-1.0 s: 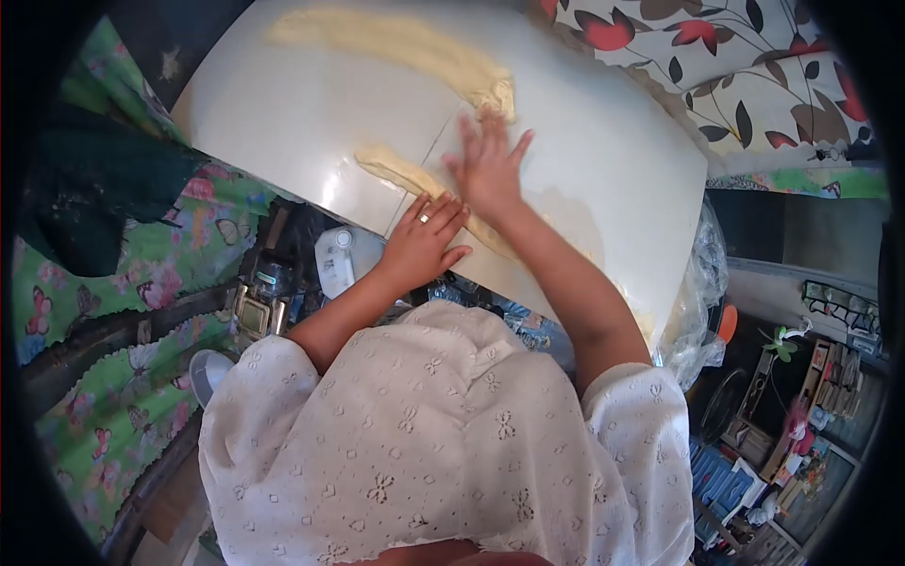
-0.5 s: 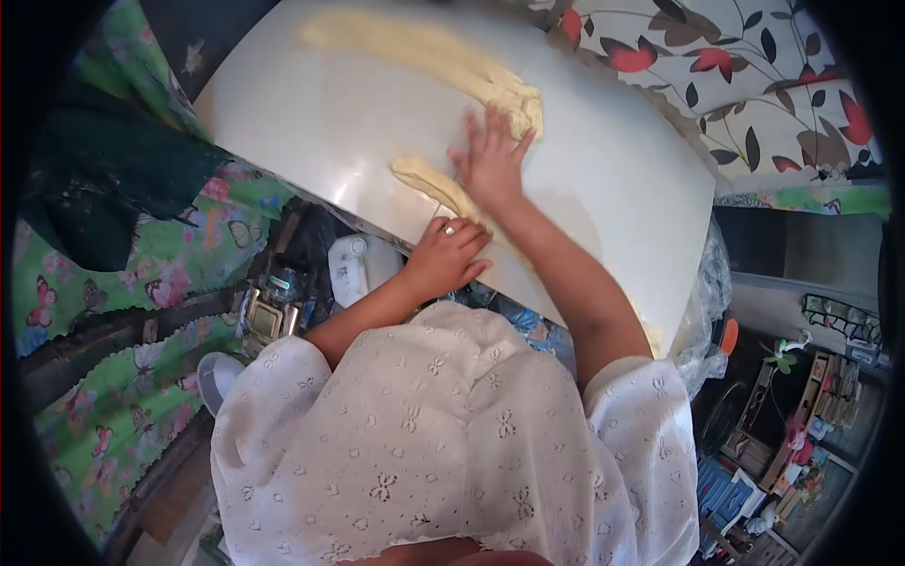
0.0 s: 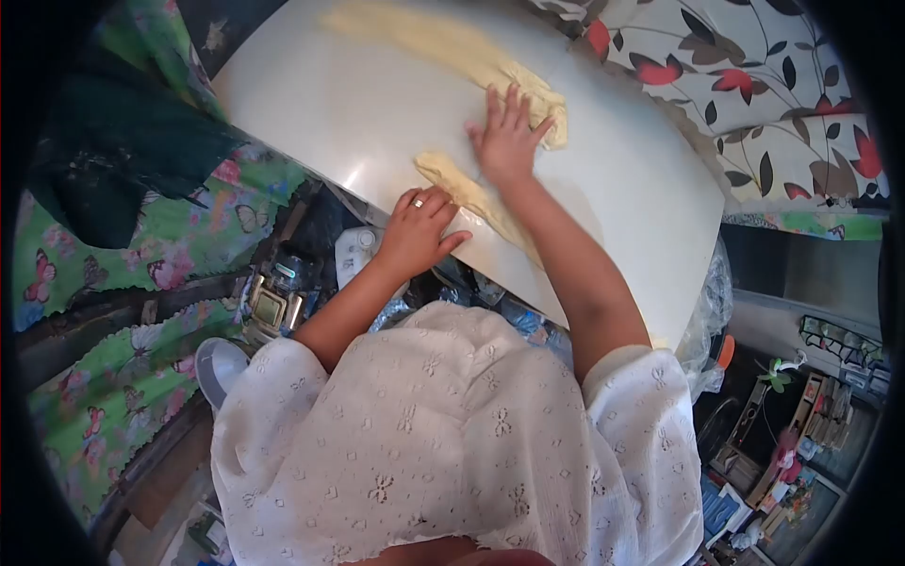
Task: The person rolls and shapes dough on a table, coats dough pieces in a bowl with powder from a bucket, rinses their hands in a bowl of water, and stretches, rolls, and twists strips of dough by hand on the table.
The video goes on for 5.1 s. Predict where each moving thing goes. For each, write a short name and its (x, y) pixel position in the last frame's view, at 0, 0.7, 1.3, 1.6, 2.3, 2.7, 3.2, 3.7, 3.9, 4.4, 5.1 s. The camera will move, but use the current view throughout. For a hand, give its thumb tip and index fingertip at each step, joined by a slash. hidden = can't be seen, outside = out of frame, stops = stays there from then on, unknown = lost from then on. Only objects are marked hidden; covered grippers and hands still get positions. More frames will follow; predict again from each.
long strip of yellow dough: (506, 226) (490, 215) (486, 210) (477, 214) (508, 224) (508, 231) (523, 238) (532, 246) (542, 244) (548, 239) (587, 277)
left hand: (464, 235)/(454, 205) (463, 216)/(450, 183) (441, 204)/(436, 175) (438, 206)/(433, 179) (470, 221)/(458, 194) (492, 251)/(490, 216) (488, 246)/(476, 225) (510, 273)/(514, 244) (510, 269)/(513, 243) (545, 300)/(559, 263) (587, 325)/(595, 298)
right hand: (468, 125)/(491, 88) (439, 114)/(463, 79) (391, 114)/(387, 79) (372, 110)/(375, 72) (456, 122)/(467, 87) (476, 156)/(486, 118) (492, 129)/(514, 95) (512, 169)/(530, 132) (525, 158)/(546, 127) (559, 179)/(582, 151) (669, 284)/(691, 255)

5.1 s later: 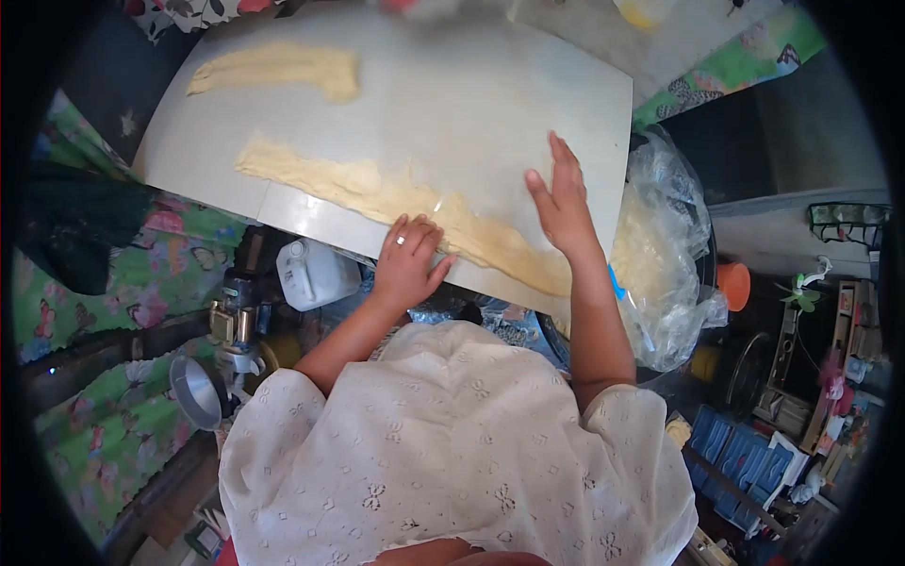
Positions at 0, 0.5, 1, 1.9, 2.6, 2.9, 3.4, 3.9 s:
long strip of yellow dough: (403, 202) (397, 202) (382, 194) (394, 194) (441, 219) (437, 216) stops
left hand: (449, 262)/(443, 227) (439, 230)/(427, 220) (439, 231)/(435, 219) (443, 235)/(433, 216) (562, 334)/(570, 303) (561, 334)/(568, 306) (562, 331)/(570, 305) (560, 334)/(564, 310)
right hand: (520, 174)/(549, 131) (405, 161)/(390, 127) (391, 165)/(385, 123) (470, 158)/(489, 108) (591, 226)/(612, 193) (517, 199)/(519, 161) (496, 170)/(510, 128) (466, 151)/(482, 110)

